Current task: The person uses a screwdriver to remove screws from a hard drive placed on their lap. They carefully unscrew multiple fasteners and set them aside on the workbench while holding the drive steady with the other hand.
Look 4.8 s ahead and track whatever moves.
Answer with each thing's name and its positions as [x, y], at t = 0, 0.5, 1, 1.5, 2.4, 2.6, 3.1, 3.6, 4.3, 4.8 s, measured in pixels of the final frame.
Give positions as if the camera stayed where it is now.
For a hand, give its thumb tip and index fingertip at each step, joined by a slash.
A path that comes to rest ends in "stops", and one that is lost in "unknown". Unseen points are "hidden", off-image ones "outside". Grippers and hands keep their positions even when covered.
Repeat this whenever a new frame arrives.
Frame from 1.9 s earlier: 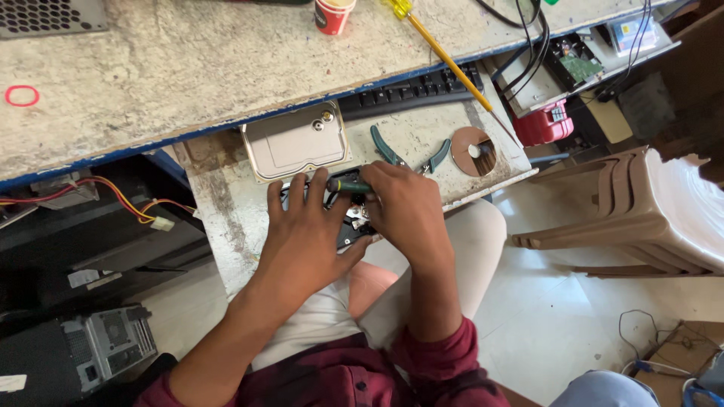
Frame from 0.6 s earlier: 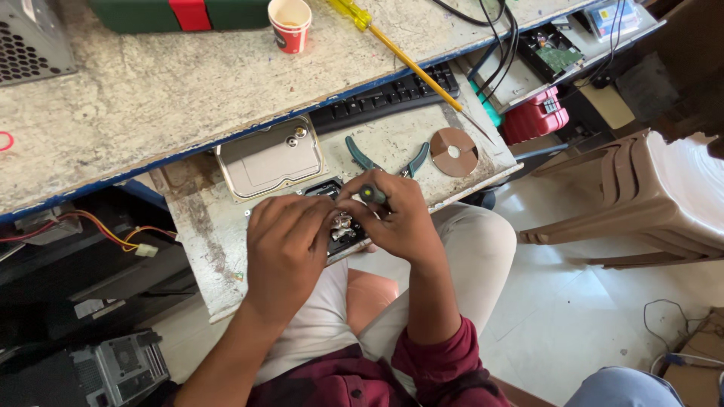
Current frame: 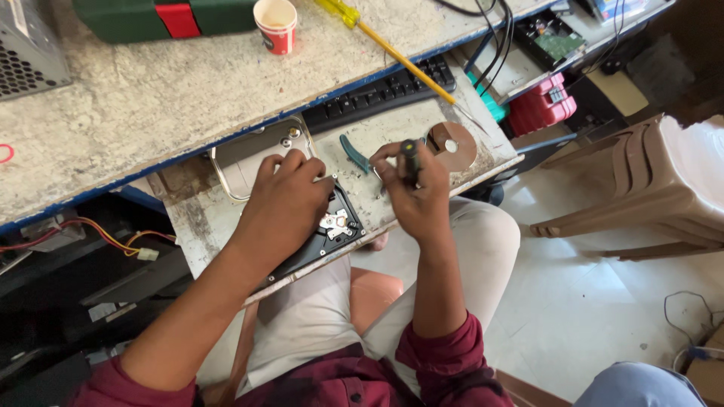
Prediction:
green-handled screwdriver: [411, 162] [431, 162] [431, 157] [444, 160] [417, 180] [417, 181] [370, 202] [360, 211] [355, 212] [396, 202]
open black hard drive: [325, 228] [328, 229] [321, 228] [318, 227] [316, 230] [317, 230] [308, 232] [300, 233] [303, 233] [308, 230]
left hand: [323, 202]/[327, 191] [327, 195]/[328, 190] [315, 197]/[321, 188] [321, 190]/[326, 185] [324, 194]/[325, 188] [327, 193]/[326, 188] [327, 187]/[322, 179] [317, 188]/[316, 179] [314, 194]/[306, 189] [319, 201]/[312, 196]
right hand: [378, 162]/[387, 164] [396, 163]/[424, 179] [406, 162]/[419, 170] [429, 159]/[428, 160] [388, 171]/[397, 167] [384, 171]/[394, 167] [358, 192]/[347, 176] [330, 186]/[328, 178] [323, 189]/[327, 180] [368, 167]/[374, 159]

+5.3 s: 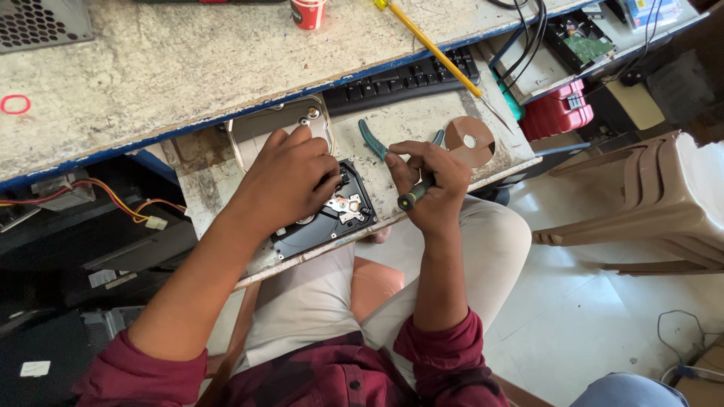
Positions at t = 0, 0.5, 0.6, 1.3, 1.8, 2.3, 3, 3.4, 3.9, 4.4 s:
green-handled screwdriver: [415, 194] [412, 183] [412, 181] [409, 181] [410, 183] [365, 190] [355, 184] stops
left hand: [336, 182]/[329, 181] [324, 182]/[328, 175] [323, 185]/[324, 178] [331, 187]/[323, 184] [332, 190]/[327, 187] [323, 191]/[328, 183] [322, 190]/[329, 182] [323, 191]/[332, 186] [320, 188]/[327, 181] [306, 203]/[330, 190]
right hand: [390, 155]/[398, 147] [390, 155]/[400, 143] [390, 155]/[402, 143] [388, 158]/[401, 144] [387, 160]/[400, 145] [370, 195]/[354, 175] [363, 195]/[347, 175] stops

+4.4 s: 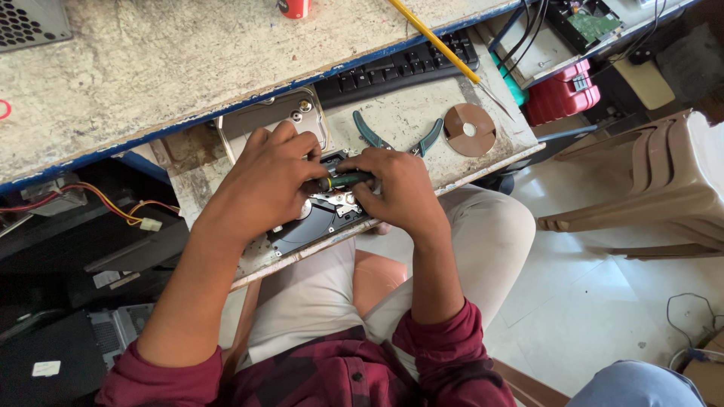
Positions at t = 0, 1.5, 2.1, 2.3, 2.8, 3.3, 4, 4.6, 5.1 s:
green-handled screwdriver: [347, 180] [402, 151] [353, 169] [345, 182] [343, 175] [330, 180] [328, 167] stops
open black hard drive: [322, 206] [320, 204] [316, 204] [313, 204] [311, 202] stops
left hand: [299, 197]/[323, 183] [325, 172]/[326, 163] [301, 153]/[309, 146] [298, 152]/[308, 147] [308, 179]/[313, 164] [293, 154]/[303, 148] [286, 145]/[295, 140] stops
right hand: [359, 189]/[345, 168] [386, 161]/[391, 139] [361, 179]/[349, 160] [347, 187]/[334, 164] [341, 185]/[330, 163] [333, 191]/[328, 175] [330, 179]/[333, 163] stops

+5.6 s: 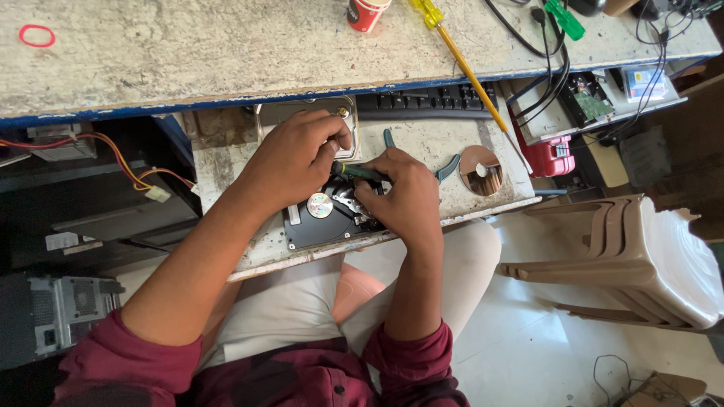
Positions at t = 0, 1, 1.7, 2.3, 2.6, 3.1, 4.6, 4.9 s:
green-handled screwdriver: [362, 172] [360, 176] [449, 154] [408, 148] [401, 152] [439, 158] [362, 178] [363, 178]
open black hard drive: [333, 205] [334, 206] [335, 206] [356, 201] [355, 200] [351, 200] [336, 194] [333, 193]
left hand: [332, 147]/[339, 146] [330, 146]/[339, 146] [333, 162]/[344, 154] [355, 208]/[352, 157] [369, 227]/[358, 139] [363, 209]/[352, 142] [357, 241]/[330, 137] [357, 239]/[327, 135]
right hand: [363, 184]/[364, 172] [360, 184]/[354, 167] [409, 160]/[462, 121] [382, 161]/[436, 120] [377, 165]/[427, 124] [414, 166]/[477, 139] [358, 182]/[350, 131] [362, 186]/[353, 132]

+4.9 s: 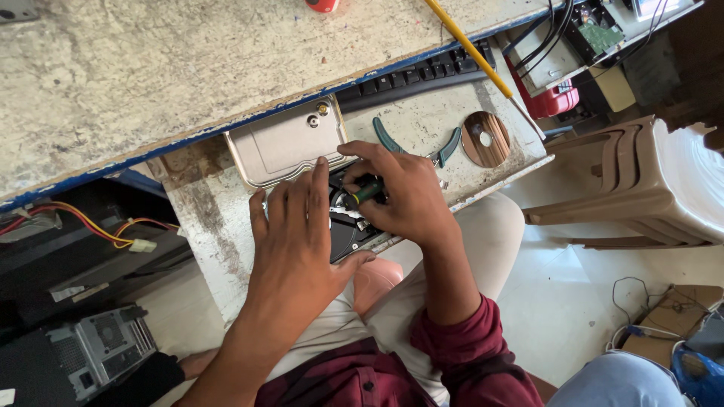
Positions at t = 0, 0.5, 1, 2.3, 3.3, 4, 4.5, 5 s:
green-handled screwdriver: [365, 193] [364, 195] [379, 194] [402, 152] [363, 166] [367, 147] [359, 153] [363, 155]
left hand: [371, 260]/[318, 162] [369, 259]/[317, 163] [368, 259]/[330, 177] [370, 254]/[327, 181] [371, 254]/[328, 182] [374, 249]/[353, 182] [380, 246]/[349, 186] [378, 245]/[347, 183]
right hand: [365, 200]/[345, 148] [369, 199]/[343, 145] [372, 206]/[356, 145] [399, 161]/[428, 121] [353, 174]/[358, 128] [370, 156]/[368, 103] [364, 157]/[358, 112] [360, 154]/[372, 120]

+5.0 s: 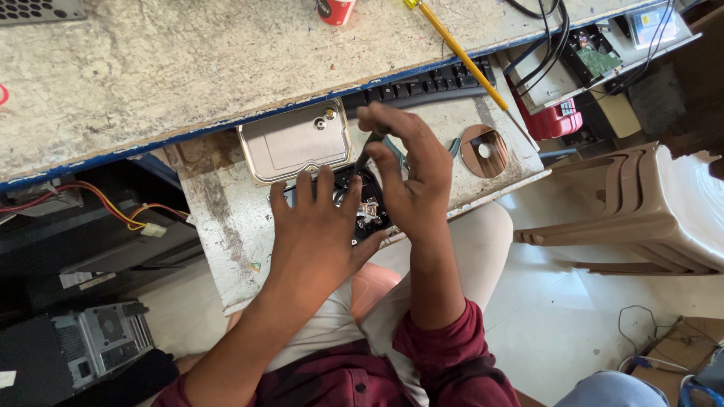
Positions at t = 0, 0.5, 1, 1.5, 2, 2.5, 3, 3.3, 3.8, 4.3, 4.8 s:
green-handled screwdriver: [370, 147] [367, 149] [368, 148] [379, 155] [373, 158] [369, 153] [495, 151] [486, 132] [407, 172] [409, 165] [371, 177]
right hand: [367, 147]/[378, 114] [363, 155]/[369, 116] [357, 160]/[371, 119] [361, 160]/[375, 113] [361, 162]/[370, 116] [368, 164]/[366, 123] [488, 159]/[521, 129] [473, 149]/[495, 115] [394, 187]/[394, 164] [404, 176]/[386, 145] [378, 183]/[358, 156]

